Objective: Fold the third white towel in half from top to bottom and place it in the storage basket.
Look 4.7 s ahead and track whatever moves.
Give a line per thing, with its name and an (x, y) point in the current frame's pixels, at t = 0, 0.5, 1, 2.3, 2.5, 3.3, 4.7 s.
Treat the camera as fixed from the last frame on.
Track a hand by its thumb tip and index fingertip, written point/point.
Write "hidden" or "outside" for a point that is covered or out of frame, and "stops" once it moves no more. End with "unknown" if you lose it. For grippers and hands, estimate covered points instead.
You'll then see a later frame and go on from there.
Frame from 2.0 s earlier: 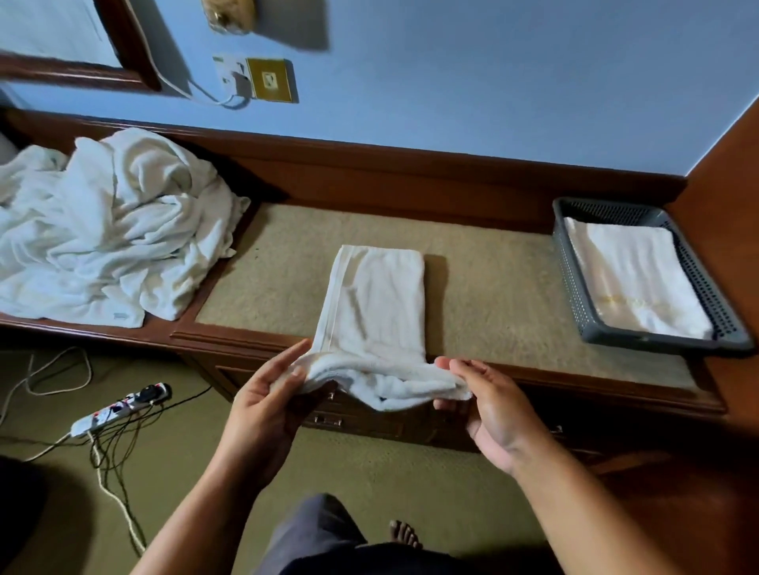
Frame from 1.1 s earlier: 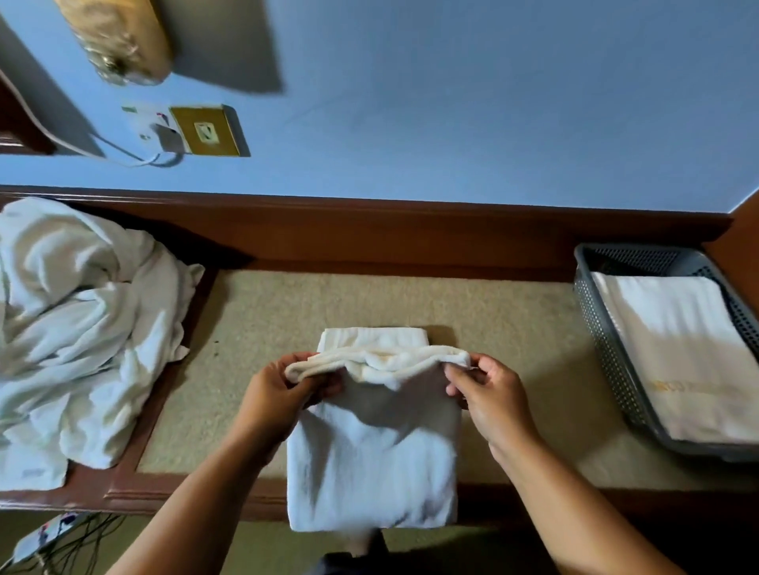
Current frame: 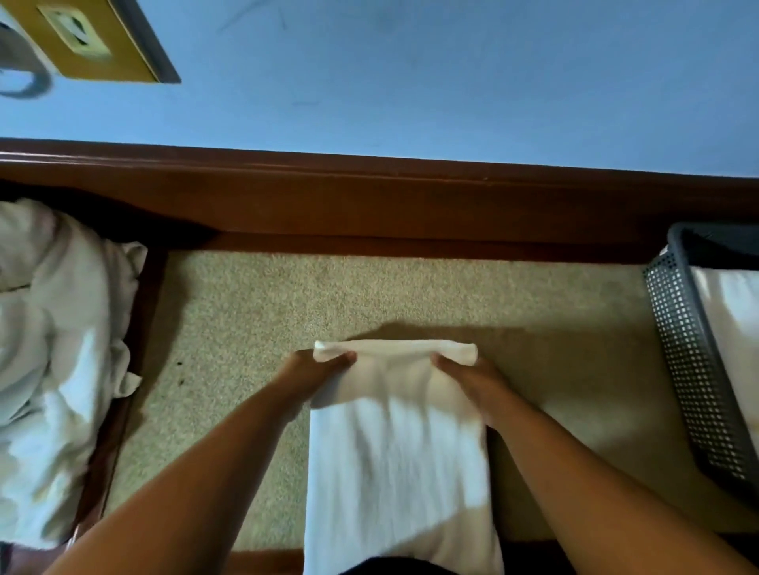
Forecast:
white towel with gold lettering: (400, 451) (473, 400) (407, 409) outside outside outside outside
left hand: (359, 354)/(340, 363) (332, 445)/(324, 413) (342, 503)/(320, 472) outside/(741, 533) outside outside outside
right hand: (427, 356)/(440, 359) (572, 436)/(613, 389) (477, 498)/(480, 474) outside outside outside outside

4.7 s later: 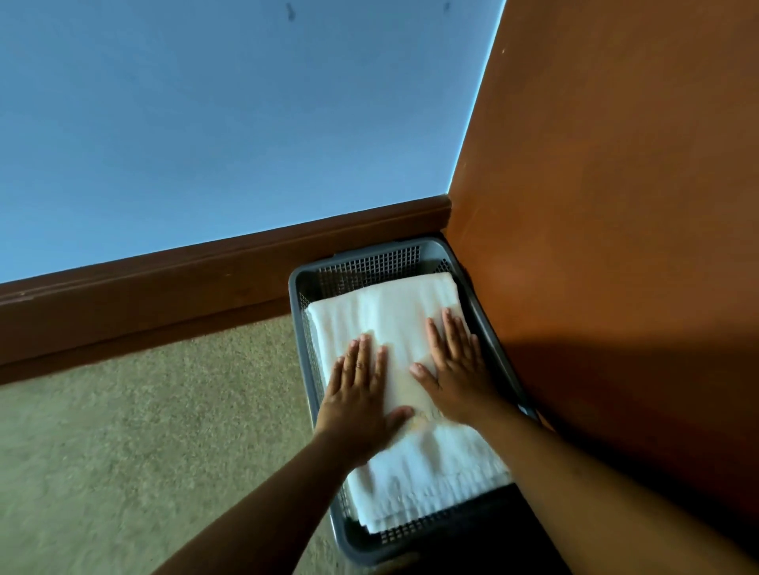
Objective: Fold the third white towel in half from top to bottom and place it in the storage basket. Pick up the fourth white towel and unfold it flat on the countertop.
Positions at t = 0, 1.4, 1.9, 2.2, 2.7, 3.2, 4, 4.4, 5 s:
left hand: (413, 402)/(375, 343) outside outside outside outside outside outside outside outside
right hand: (413, 363)/(433, 318) outside outside outside outside outside outside outside outside

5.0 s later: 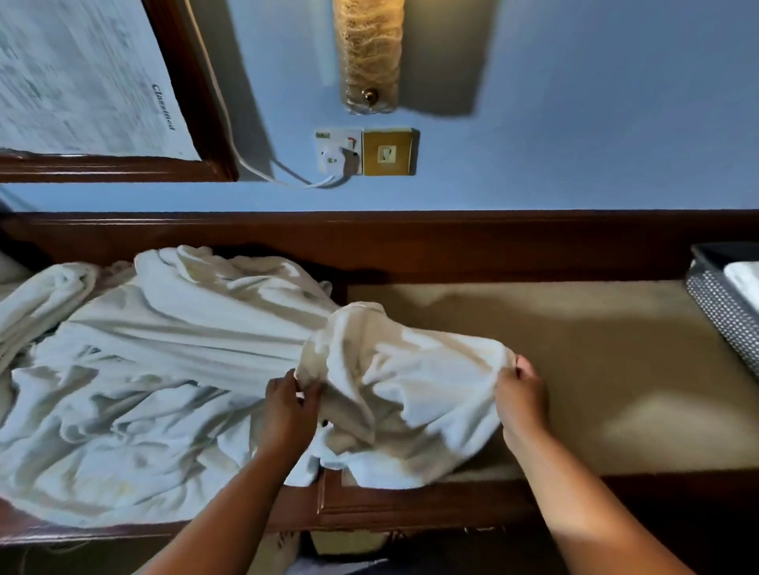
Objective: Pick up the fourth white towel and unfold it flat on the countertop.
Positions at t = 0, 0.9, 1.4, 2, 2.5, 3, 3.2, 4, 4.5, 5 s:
white towel with gold lettering: (401, 391) (338, 411) (264, 343) (424, 302) hidden outside outside outside outside outside
left hand: (317, 381)/(308, 390) (246, 388)/(249, 394) (160, 364)/(164, 365) (399, 203)/(391, 211) unknown
right hand: (505, 375)/(494, 360) (362, 355)/(360, 340) (267, 332)/(278, 325) (575, 179)/(570, 194) unknown

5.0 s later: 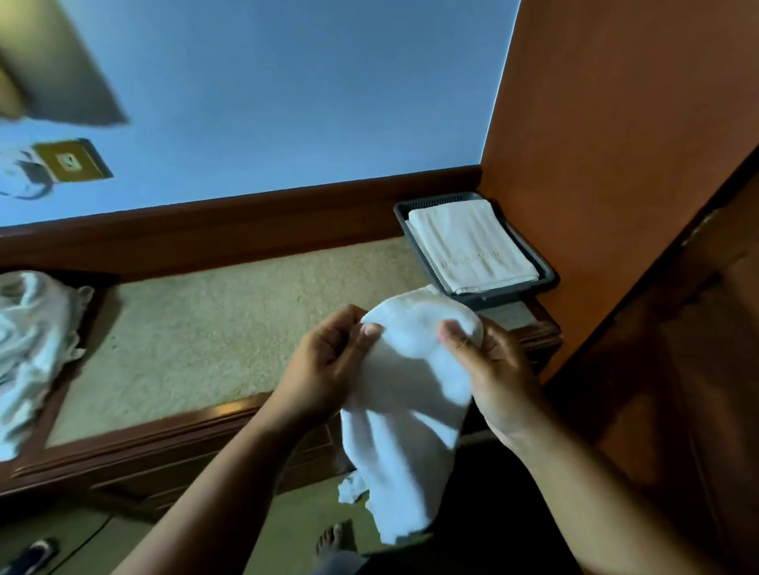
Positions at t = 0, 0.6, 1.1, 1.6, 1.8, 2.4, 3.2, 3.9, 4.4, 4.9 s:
white towel with gold lettering: (406, 409) (382, 406) (283, 439) (304, 398) (292, 407) (266, 466) (287, 382) (297, 387) (271, 413) (280, 382)
left hand: (377, 320)/(377, 340) (302, 413)/(306, 418) (294, 355)/(307, 348) (198, 349)/(192, 364) (230, 340)/(218, 354) (260, 393)/(246, 397) (215, 316)/(232, 317) (270, 374)/(270, 396) (245, 349)/(252, 357) (297, 380)/(284, 388)
right hand: (438, 320)/(427, 325) (488, 293)/(476, 286) (328, 374)/(320, 369) (378, 304)/(368, 314) (349, 328)/(350, 335) (356, 247)/(365, 271) (294, 316)/(307, 326) (328, 261)/(318, 271) (322, 313)/(335, 302) (281, 275)/(293, 294)

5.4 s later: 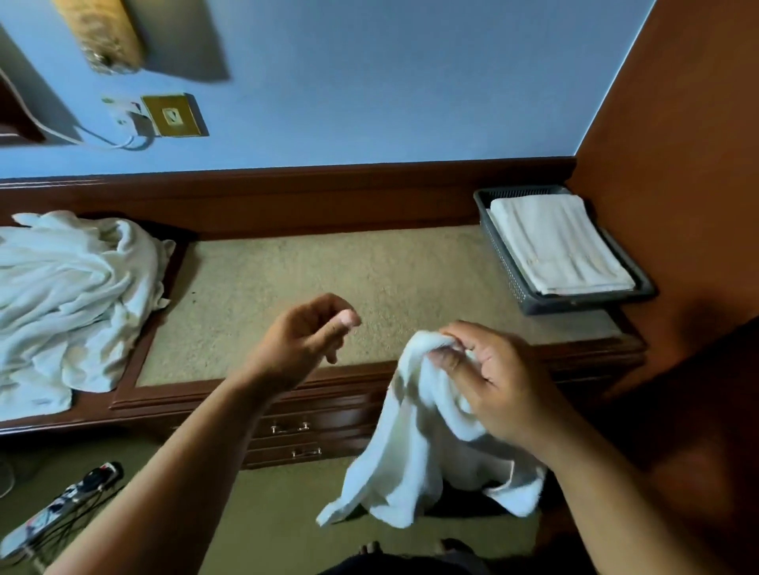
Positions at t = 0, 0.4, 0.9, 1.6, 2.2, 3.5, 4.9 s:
white towel with gold lettering: (427, 439) (436, 366) (371, 426) (354, 485) (414, 430) (595, 561) outside
left hand: (360, 313)/(360, 326) (352, 402)/(355, 416) (370, 344)/(386, 337) (381, 377)/(393, 376) (357, 369)/(360, 368) (604, 430)/(624, 424) (578, 445)/(585, 435)
right hand: (433, 347)/(442, 363) (536, 236)/(518, 252) (397, 360)/(386, 351) (376, 406)/(364, 372) (466, 365)/(466, 334) (565, 477)/(563, 405) (681, 517)/(659, 482)

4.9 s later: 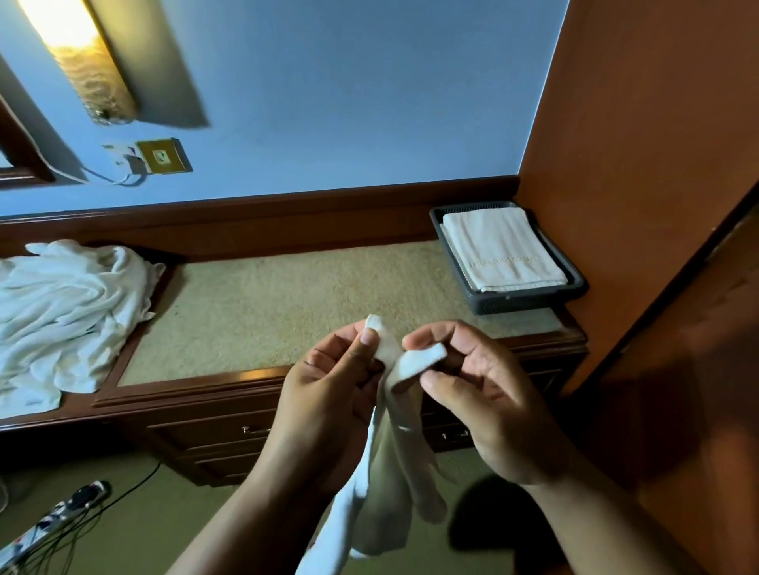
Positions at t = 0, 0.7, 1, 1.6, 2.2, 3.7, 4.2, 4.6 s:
white towel with gold lettering: (385, 456) (399, 491) (429, 486) (448, 482) (398, 460) (197, 406) (165, 433) (175, 401)
left hand: (373, 338)/(387, 337) (382, 360)/(393, 339) (411, 380)/(418, 343) (446, 344)/(445, 342) (424, 289)/(418, 294) (185, 394)/(203, 343) (166, 351)/(183, 359) (158, 349)/(155, 363)
right hand: (423, 373)/(409, 350) (413, 364)/(404, 347) (432, 364)/(440, 340) (492, 363)/(506, 349) (423, 372)/(411, 371) (236, 353)/(249, 356) (237, 377)/(277, 375) (251, 368)/(300, 376)

